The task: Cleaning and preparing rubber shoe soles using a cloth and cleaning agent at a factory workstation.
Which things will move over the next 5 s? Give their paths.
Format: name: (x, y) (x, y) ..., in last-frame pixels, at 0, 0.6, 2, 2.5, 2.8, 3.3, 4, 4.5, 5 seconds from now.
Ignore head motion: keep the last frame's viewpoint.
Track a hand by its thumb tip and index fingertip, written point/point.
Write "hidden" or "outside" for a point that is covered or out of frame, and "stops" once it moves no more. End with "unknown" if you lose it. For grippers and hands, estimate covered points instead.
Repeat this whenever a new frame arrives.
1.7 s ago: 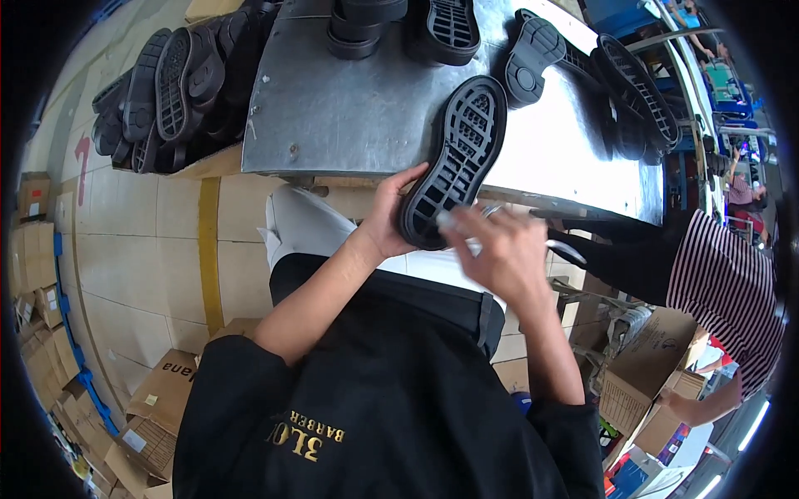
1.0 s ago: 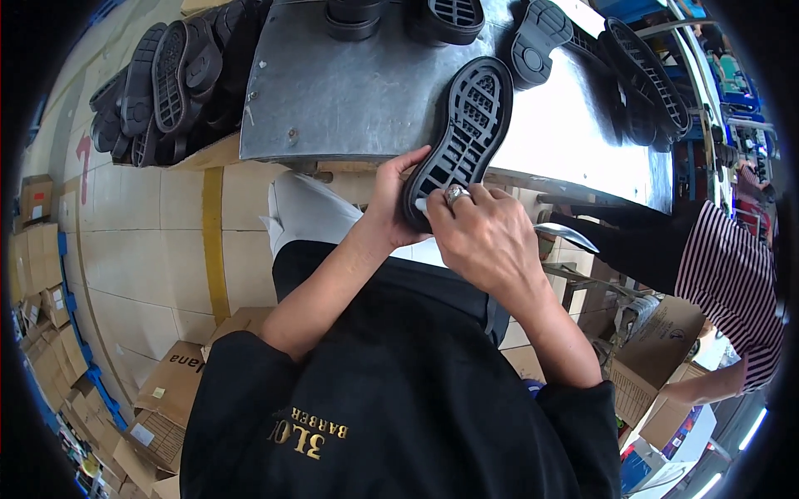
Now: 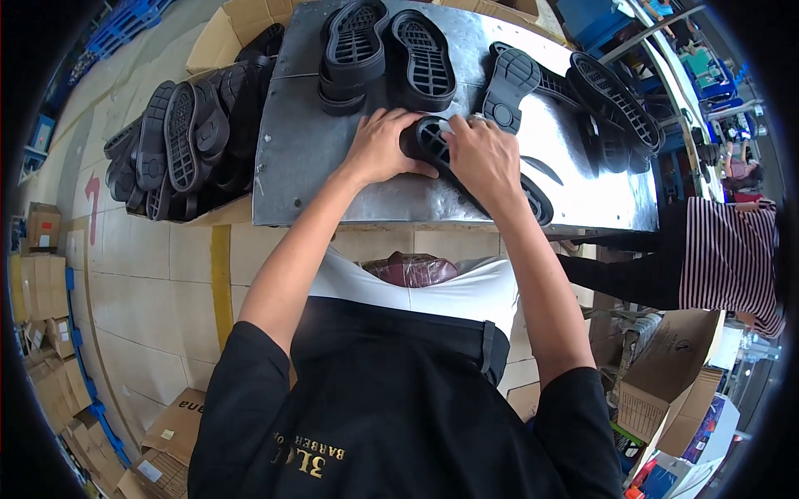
black rubber shoe sole: (472, 172) (473, 166) (471, 180) (465, 187) (467, 186) (467, 177) (462, 177) (465, 175) (464, 189)
curved metal tool with white cloth tip: (444, 126) (433, 121) (510, 154) (504, 119) (489, 132) (465, 177) (444, 167) (428, 207) (452, 196)
left hand: (432, 178)/(425, 118) (432, 173)/(433, 116) (460, 276)/(435, 180) (456, 252)/(429, 178) (461, 250)/(431, 176) (455, 245)/(417, 169) (451, 247)/(417, 177) (446, 247)/(419, 175) (404, 234)/(396, 151)
right hand: (448, 134)/(457, 126) (448, 132)/(451, 132) (503, 160)/(519, 162) (516, 129)/(516, 128) (503, 142)/(503, 142) (468, 189)/(475, 179) (462, 182)/(462, 166) (446, 224)/(443, 197) (458, 204)/(462, 191)

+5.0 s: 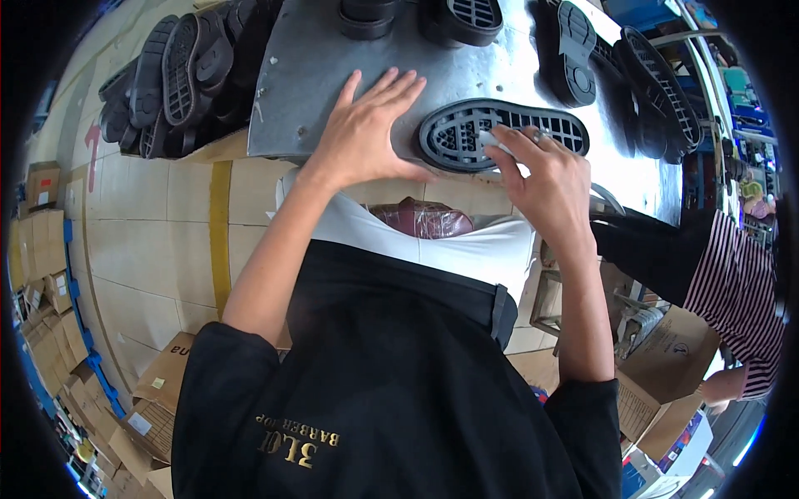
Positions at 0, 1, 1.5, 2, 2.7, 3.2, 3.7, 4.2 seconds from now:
black rubber shoe sole: (499, 133) (492, 139) outside outside stops
black rubber shoe sole: (574, 52) (574, 52) (574, 52) (571, 41) (504, 84) (522, 117) stops
curved metal tool with white cloth tip: (487, 138) (553, 146) outside (565, 77) (522, 173) (564, 89) (553, 71) (538, 70)
left hand: (425, 175)/(425, 82) (435, 168)/(422, 99) (429, 133)/(418, 99) (429, 129)/(420, 101) (489, 179)/(475, 109) (487, 189)/(488, 110) (496, 189)/(492, 112) (496, 193)/(492, 113)
right hand: (494, 149)/(499, 134) (537, 178)/(555, 127) outside/(554, 1) (537, 86)/(570, 68) (513, 170)/(515, 155) (562, 90)/(575, 96) (561, 79)/(561, 80) (549, 78)/(549, 82)

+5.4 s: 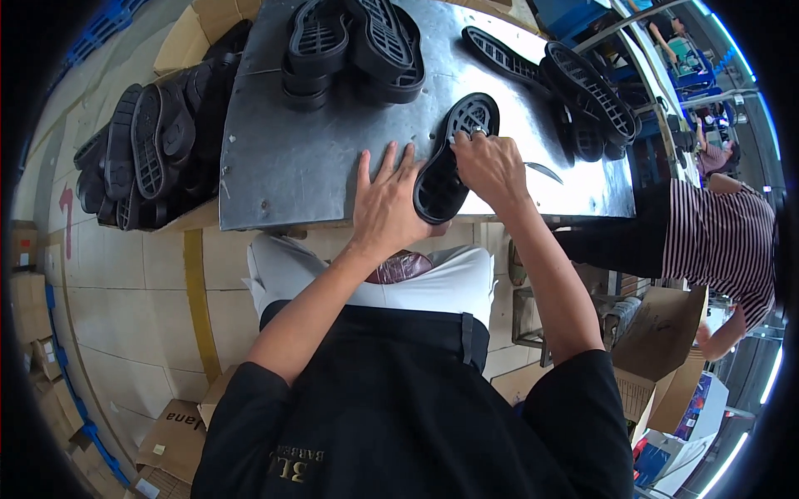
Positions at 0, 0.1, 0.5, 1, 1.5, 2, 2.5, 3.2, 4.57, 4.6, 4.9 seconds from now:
black rubber shoe sole: (453, 157) (453, 157) (459, 153) (456, 156) (454, 154) (460, 178) (455, 170) (459, 179) (443, 152) stops
curved metal tool with white cloth tip: (454, 140) (451, 147) (431, 178) (450, 151) (439, 182) (466, 159) (424, 145) (421, 144) (483, 104) (486, 100) (478, 93)
left hand: (442, 224)/(421, 160) (441, 223)/(423, 158) (442, 216)/(426, 158) (446, 220)/(421, 155) (440, 214)/(422, 154) (415, 221)/(427, 159) (410, 201)/(408, 135) (412, 200)/(413, 134) (428, 225)/(406, 137) stops
right hand: (452, 147)/(465, 145) (453, 153)/(464, 154) (446, 191)/(451, 184) (456, 157)/(467, 155) (443, 188)/(450, 180) (468, 169)/(473, 164) (437, 150)/(443, 143) (430, 151)/(439, 148) (484, 109)/(497, 112) (486, 106)/(497, 109) (488, 100)/(490, 103)

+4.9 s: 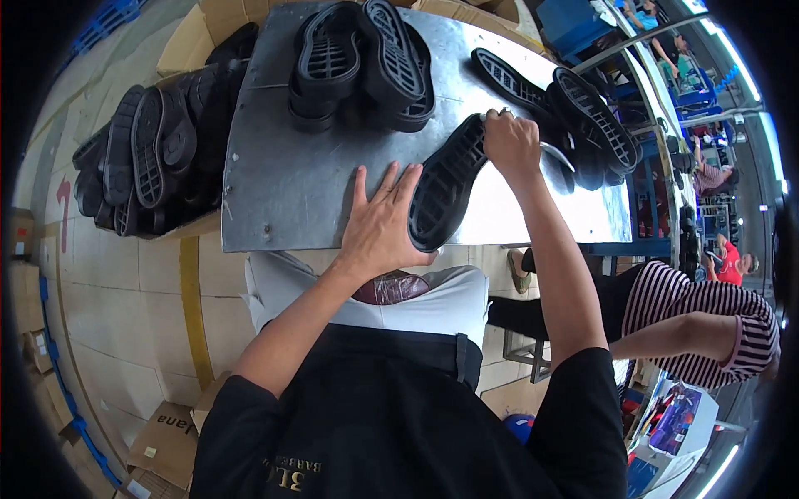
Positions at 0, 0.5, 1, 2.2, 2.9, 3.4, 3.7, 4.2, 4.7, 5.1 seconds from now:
black rubber shoe sole: (448, 182) (449, 182) (447, 183) (449, 182) (449, 189) (451, 189) (457, 195) (452, 213) (460, 210) (497, 132)
curved metal tool with white cloth tip: (484, 119) (439, 162) (469, 130) (446, 171) (436, 188) (403, 222) (490, 166) (406, 179) (495, 213) (518, 157)
left hand: (430, 251)/(415, 164) (431, 254)/(413, 165) (431, 253)/(407, 167) (424, 247)/(406, 168) (410, 243)/(395, 170) (409, 248)/(406, 179) (406, 233)/(404, 159) (402, 226)/(404, 171) (403, 228)/(404, 169) (399, 210)/(385, 157)
right hand: (494, 127)/(495, 130) (452, 176)/(453, 166) (479, 143)/(479, 138) (451, 182)/(454, 173) (443, 196)/(451, 198) (420, 233)/(419, 217) (495, 171)/(497, 165) (418, 188)/(423, 179) (478, 245)/(491, 183) (494, 173)/(521, 145)

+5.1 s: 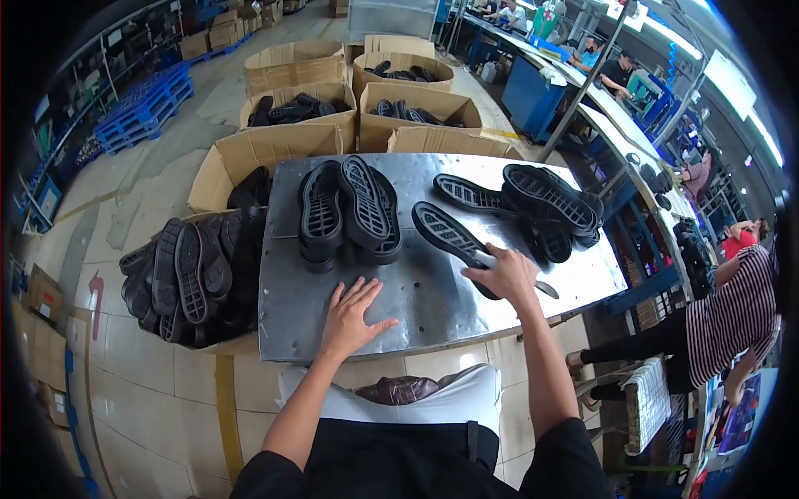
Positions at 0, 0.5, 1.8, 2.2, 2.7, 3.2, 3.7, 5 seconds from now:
black rubber shoe sole: (457, 245) (414, 217) stops
black rubber shoe sole: (479, 197) (472, 199) (491, 246) (458, 295) (450, 304) (453, 305) (460, 298) (459, 308)
curved metal tool with white cloth tip: (484, 258) (472, 202) (494, 246) (456, 297) (466, 303) (500, 288) (484, 261) (474, 254)
left hand: (396, 324)/(379, 284) (388, 316)/(375, 291) (380, 313)/(373, 289) (392, 325)/(379, 292) (437, 371)/(419, 308) (439, 374)/(423, 300) (457, 363)/(434, 291) (454, 367)/(439, 300)
right hand: (466, 278)/(487, 247) (472, 219)/(481, 189) (470, 252)/(498, 253) (443, 297)/(468, 295) (447, 306)/(469, 301) (500, 289)/(506, 293) (486, 262)/(494, 265) (481, 261)/(483, 261)

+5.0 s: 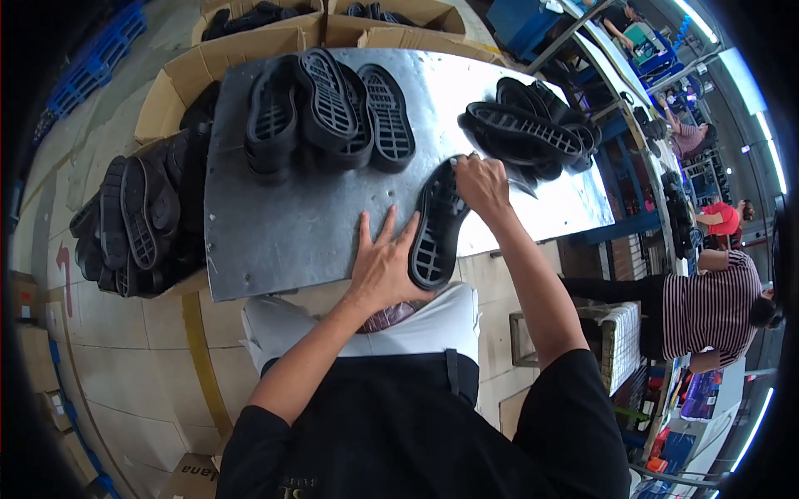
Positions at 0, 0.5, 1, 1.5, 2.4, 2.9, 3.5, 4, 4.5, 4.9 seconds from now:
black rubber shoe sole: (439, 225) (438, 221) (439, 217) (444, 219) (447, 217) (459, 227) (458, 228) (455, 230) (453, 240) (452, 243)
curved metal tool with white cloth tip: (454, 162) (426, 233) (429, 218) (436, 205) (423, 251) (430, 207) (428, 214) (456, 210) (482, 203) (428, 170)
left hand: (432, 293)/(415, 214) (428, 294)/(410, 213) (431, 290)/(410, 210) (430, 287)/(412, 210) (422, 281)/(418, 209) (429, 262)/(411, 188) (421, 260)/(418, 196) (411, 257)/(413, 190) (440, 285)/(420, 279) (425, 241)/(479, 258)
right hand: (463, 170)/(464, 171) (440, 235)/(441, 225) (444, 229)/(445, 226) (443, 213)/(448, 207) (440, 262)/(438, 248) (434, 213)/(444, 207) (435, 222)/(445, 217) (460, 218)/(465, 215) (484, 211)/(491, 209) (430, 174)/(439, 173)

